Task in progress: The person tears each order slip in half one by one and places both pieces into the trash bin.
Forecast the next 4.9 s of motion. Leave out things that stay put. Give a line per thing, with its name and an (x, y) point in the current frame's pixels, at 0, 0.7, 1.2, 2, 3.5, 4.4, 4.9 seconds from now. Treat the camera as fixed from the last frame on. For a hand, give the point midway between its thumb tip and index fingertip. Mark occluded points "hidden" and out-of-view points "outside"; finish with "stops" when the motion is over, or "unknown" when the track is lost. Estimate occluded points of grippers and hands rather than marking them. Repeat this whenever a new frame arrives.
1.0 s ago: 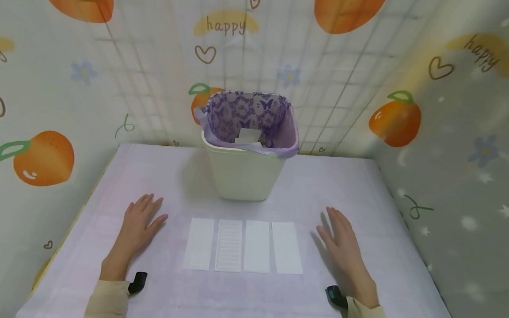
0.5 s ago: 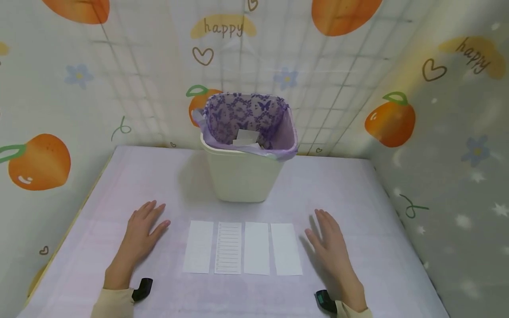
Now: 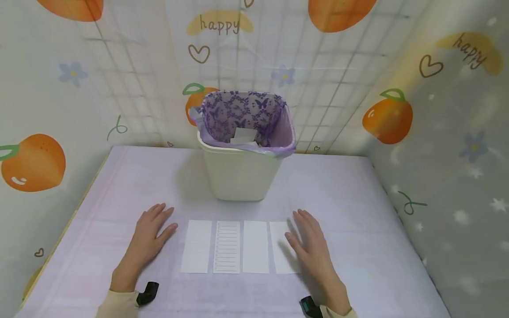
plain white order slip: (196, 246) (196, 246) (196, 246) (196, 246) (197, 241) (193, 224) (198, 228)
left hand: (193, 215) (204, 215) (206, 214) (209, 215) (205, 222) (196, 212) (201, 214)
right hand: (306, 221) (279, 227) (265, 233) (260, 236) (251, 245) (238, 225) (235, 226)

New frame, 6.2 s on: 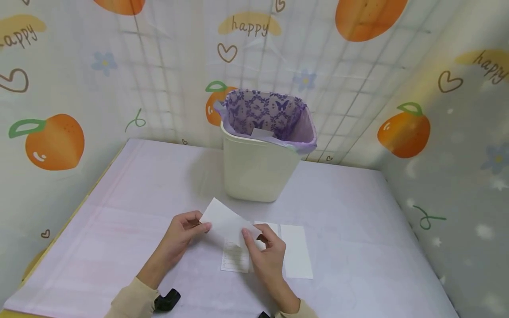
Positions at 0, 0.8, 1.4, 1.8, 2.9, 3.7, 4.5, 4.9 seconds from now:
plain white order slip: (230, 224) (234, 232) (233, 234) (233, 231) (252, 209) (263, 186) (266, 170) (271, 158)
left hand: (227, 224) (234, 229) (231, 227) (230, 222) (247, 202) (255, 180) (259, 161) (262, 149)
right hand: (261, 227) (266, 227) (266, 230) (269, 226) (292, 206) (303, 186) (313, 173) (317, 160)

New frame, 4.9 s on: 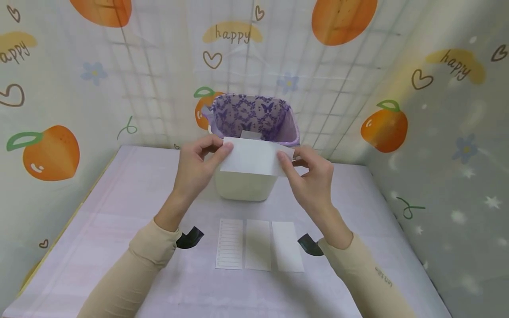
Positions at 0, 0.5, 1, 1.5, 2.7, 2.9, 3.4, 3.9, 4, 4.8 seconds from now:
plain white order slip: (255, 157) (259, 144) (261, 134) (259, 127) (256, 121) (257, 122) (260, 124) (258, 125) (258, 126) (259, 119)
left hand: (247, 149) (252, 136) (253, 128) (253, 121) (260, 105) (267, 106) (276, 110) (273, 110) stops
right hand: (298, 158) (302, 149) (301, 127) (292, 116) (282, 110) (282, 110) (282, 112) (282, 112) (282, 112) (286, 106)

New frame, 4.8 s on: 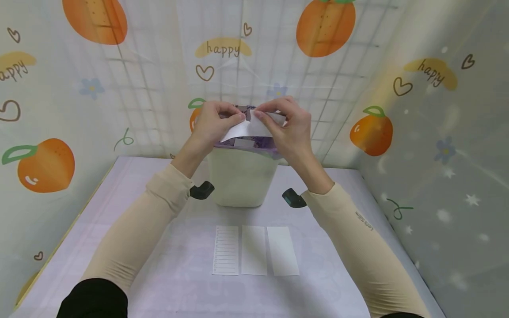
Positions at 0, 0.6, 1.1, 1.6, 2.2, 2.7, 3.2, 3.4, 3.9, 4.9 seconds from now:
left hand: (260, 119) (255, 119) (250, 112) (248, 109) (245, 114) (247, 120) (248, 128) (249, 130) (246, 143) (247, 159)
right hand: (273, 114) (276, 108) (279, 106) (280, 112) (287, 119) (288, 128) (287, 138) (285, 140) (282, 150) (275, 167)

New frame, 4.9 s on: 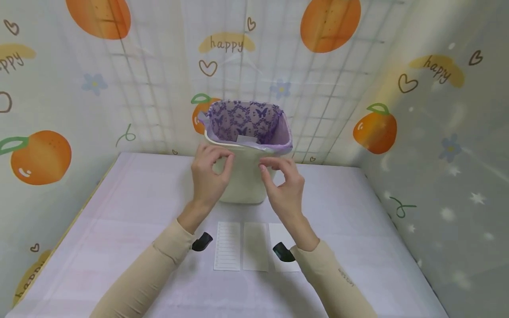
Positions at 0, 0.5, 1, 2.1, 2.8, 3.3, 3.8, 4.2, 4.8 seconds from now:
lined white order slip: (228, 246) (228, 246) (228, 246) (228, 246) (228, 246) (228, 246) (226, 247) (223, 240) (227, 230)
left hand: (250, 155) (246, 168) (245, 176) (240, 195) (248, 216) (248, 224) (245, 226) (245, 216) (239, 209)
right hand: (278, 163) (271, 174) (269, 185) (262, 210) (261, 215) (262, 215) (261, 215) (261, 215) (255, 221)

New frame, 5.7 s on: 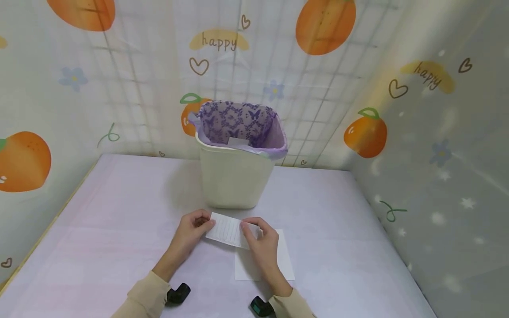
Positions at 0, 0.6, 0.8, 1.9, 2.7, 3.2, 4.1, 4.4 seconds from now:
lined white order slip: (232, 231) (228, 238) (227, 240) (225, 243) (232, 229) (234, 220) (241, 196) (242, 192)
left hand: (233, 219) (237, 223) (239, 224) (241, 226) (246, 214) (249, 205) (254, 183) (255, 178)
right hand: (259, 220) (252, 224) (250, 226) (246, 228) (253, 216) (257, 207) (265, 185) (266, 181)

